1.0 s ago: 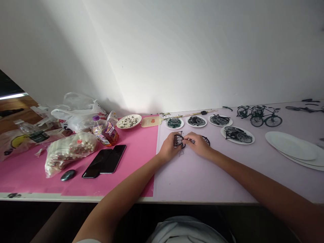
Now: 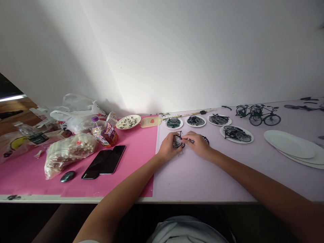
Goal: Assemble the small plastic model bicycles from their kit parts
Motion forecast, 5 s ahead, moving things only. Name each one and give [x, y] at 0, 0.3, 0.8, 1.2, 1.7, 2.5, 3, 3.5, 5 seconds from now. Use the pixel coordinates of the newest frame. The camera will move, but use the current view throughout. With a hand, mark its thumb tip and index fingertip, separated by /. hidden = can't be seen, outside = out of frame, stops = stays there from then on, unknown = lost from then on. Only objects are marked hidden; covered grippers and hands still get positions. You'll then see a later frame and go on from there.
left hand: [181, 147]/[179, 135] [183, 146]/[180, 136] [183, 146]/[181, 139] [183, 146]/[180, 142] [182, 147]/[180, 144] [181, 147]/[181, 142] [184, 148]/[182, 138] stops
right hand: [181, 140]/[181, 141] [181, 141]/[181, 143] [184, 139]/[185, 146] [187, 138]/[183, 146] [184, 140]/[182, 148] [180, 144]/[183, 148] [182, 141]/[184, 143] stops

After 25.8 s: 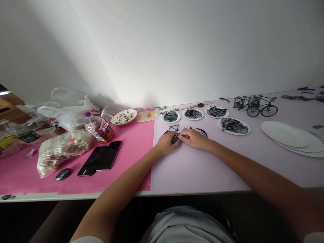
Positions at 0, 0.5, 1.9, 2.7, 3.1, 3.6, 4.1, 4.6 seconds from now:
black model bicycle wheel assembly: [175, 139] [175, 139] [177, 137] [178, 136] [176, 135] [178, 132] [175, 133] [176, 136]
small thin screwdriver: [183, 136] [183, 136] [185, 133] [184, 133] [185, 131] [188, 131] [186, 132] [187, 129]
left hand: [179, 141]/[180, 138] [179, 141]/[180, 138] [182, 144]/[179, 131] [178, 137]/[179, 128] [177, 136]/[175, 132] [174, 138]/[175, 130] [171, 136]/[171, 125] [173, 134]/[175, 132]
right hand: [179, 137]/[182, 142] [179, 137]/[181, 141] [180, 134]/[183, 137] [179, 134]/[177, 133] [179, 132]/[178, 132] [185, 133]/[179, 130] [181, 133]/[180, 133] [184, 129]/[182, 127]

